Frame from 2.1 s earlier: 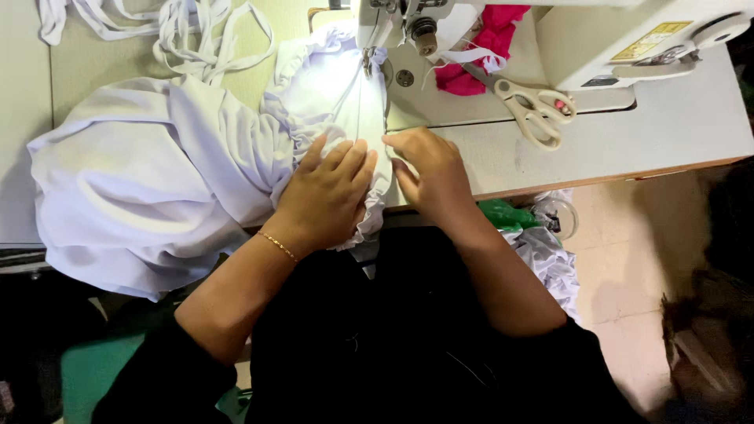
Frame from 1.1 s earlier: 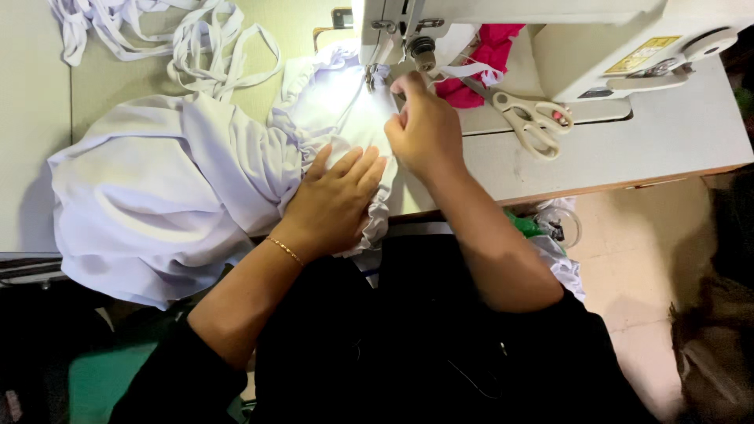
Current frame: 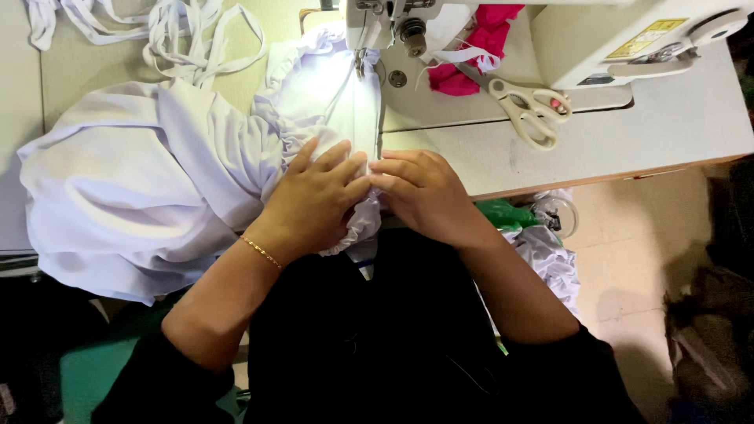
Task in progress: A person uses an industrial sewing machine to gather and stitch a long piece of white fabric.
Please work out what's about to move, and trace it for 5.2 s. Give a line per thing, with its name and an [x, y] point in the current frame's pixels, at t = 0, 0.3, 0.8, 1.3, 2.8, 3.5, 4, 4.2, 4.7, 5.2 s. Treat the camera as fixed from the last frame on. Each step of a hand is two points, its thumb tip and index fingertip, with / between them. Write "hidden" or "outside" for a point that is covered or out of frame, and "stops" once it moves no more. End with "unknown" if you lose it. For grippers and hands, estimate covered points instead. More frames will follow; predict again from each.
white gathered fabric garment: [210, 174] [210, 173] [209, 174] [219, 177] [211, 176] [213, 172] [210, 160] [208, 161] [205, 152] [202, 149]
left hand: [350, 211]/[368, 184] [355, 209]/[369, 181] [386, 234]/[364, 207] [391, 235]/[393, 246] [363, 199]/[375, 165] [359, 182]/[376, 142] [354, 154]/[372, 121] [350, 152]/[368, 128] [351, 137]/[364, 113] [373, 178]/[369, 171]
right hand: [382, 189]/[369, 180] [386, 193]/[383, 192] [409, 156]/[404, 139] [390, 195]/[384, 193] [401, 194]/[376, 178] [397, 178]/[383, 166] [392, 156]/[382, 145] [391, 150]/[381, 138] [388, 129]/[378, 118] [403, 124]/[387, 94]

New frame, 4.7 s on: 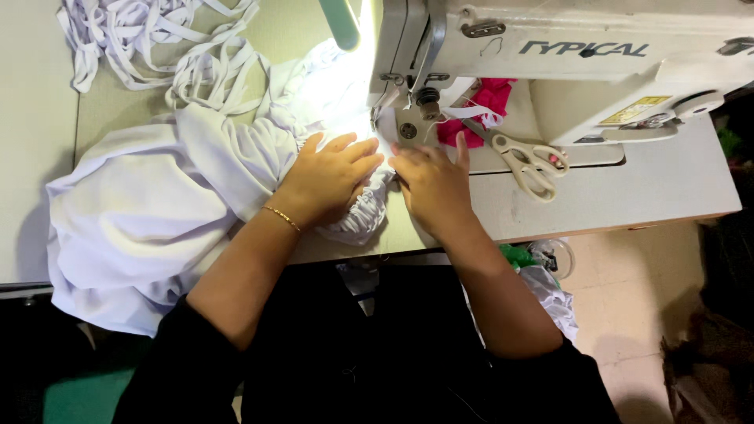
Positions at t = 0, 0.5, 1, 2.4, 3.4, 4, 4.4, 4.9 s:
white gathered fabric garment: [226, 191] [226, 190] [242, 215] [239, 210] [236, 208] [238, 210] [233, 199] [231, 194]
left hand: [364, 181]/[377, 160] [385, 222]/[380, 216] [404, 278]/[386, 260] [372, 224]/[372, 206] [371, 226]/[380, 203] [383, 224]/[391, 194] [374, 199]/[384, 170] [370, 187]/[377, 157]
right hand: [399, 176]/[390, 165] [414, 173]/[401, 145] [405, 231]/[395, 229] [385, 232]/[383, 234] [401, 219]/[391, 214] [407, 222]/[404, 215] [403, 196]/[401, 186] [396, 181]/[396, 175]

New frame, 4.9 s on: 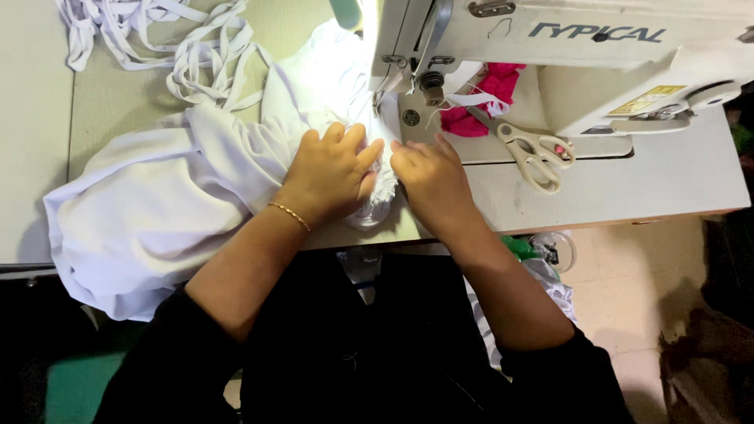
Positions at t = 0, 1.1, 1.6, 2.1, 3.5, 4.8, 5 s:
left hand: [371, 175]/[378, 145] [356, 171]/[370, 146] [359, 158]/[374, 134] [363, 151]/[377, 130] [362, 158]/[384, 133] [361, 157]/[381, 132] [361, 156]/[379, 129]
right hand: [397, 169]/[398, 163] [393, 154]/[392, 157] [394, 145]/[387, 142] [396, 142]/[390, 138] [598, 174]/[624, 131] [564, 178]/[571, 154] [531, 168]/[528, 160]

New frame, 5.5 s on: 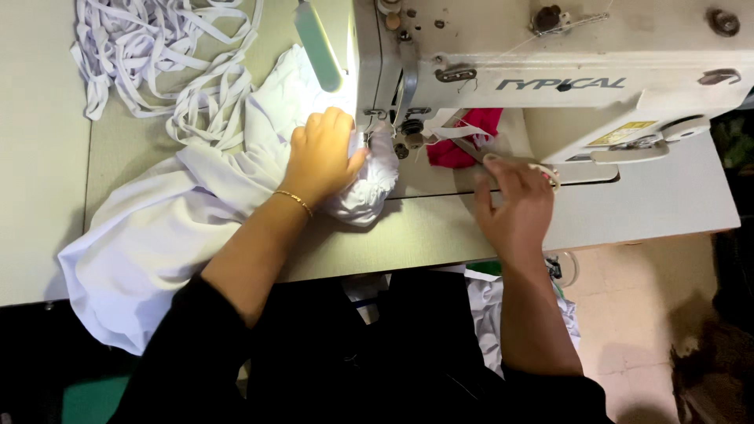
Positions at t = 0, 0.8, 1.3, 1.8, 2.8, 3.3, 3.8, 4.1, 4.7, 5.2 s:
white gathered fabric garment: [226, 200] [228, 199] [216, 190] [211, 188] [216, 194] [217, 194] [215, 194] [218, 194] [229, 240] [267, 303]
left hand: [363, 153]/[351, 136] [378, 171]/[357, 134] [360, 163]/[351, 127] [360, 165]/[352, 127] [362, 167]/[354, 126] [364, 166]/[353, 127] [363, 167]/[353, 126] [347, 194]/[338, 168] [311, 279]/[282, 278] [287, 275]/[276, 205]
right hand: [482, 176]/[486, 168] [410, 199]/[396, 176] [371, 197]/[365, 178] [372, 194]/[366, 180] [375, 196]/[365, 180] [374, 198]/[365, 180] [375, 198]/[365, 181] [380, 197]/[367, 181] [356, 230]/[366, 227] [364, 408]/[374, 352]

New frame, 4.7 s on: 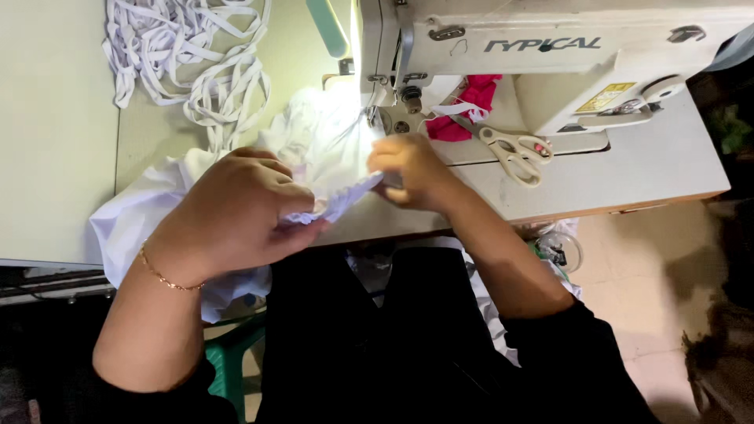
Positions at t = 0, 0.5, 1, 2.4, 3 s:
white gathered fabric garment: [253, 194] [290, 248] [327, 248] [355, 253] [319, 322]
tangle of white fabric straps: [191, 59] [191, 59] [194, 87] [189, 116] [189, 116]
left hand: [329, 223]/[302, 226] [308, 217]/[294, 163] [257, 239]/[241, 237] [386, 396]/[355, 343] outside
right hand: [366, 192]/[375, 189] [380, 341]/[387, 296] [401, 306]/[427, 304] [389, 331]/[377, 325] [388, 253]/[364, 240]

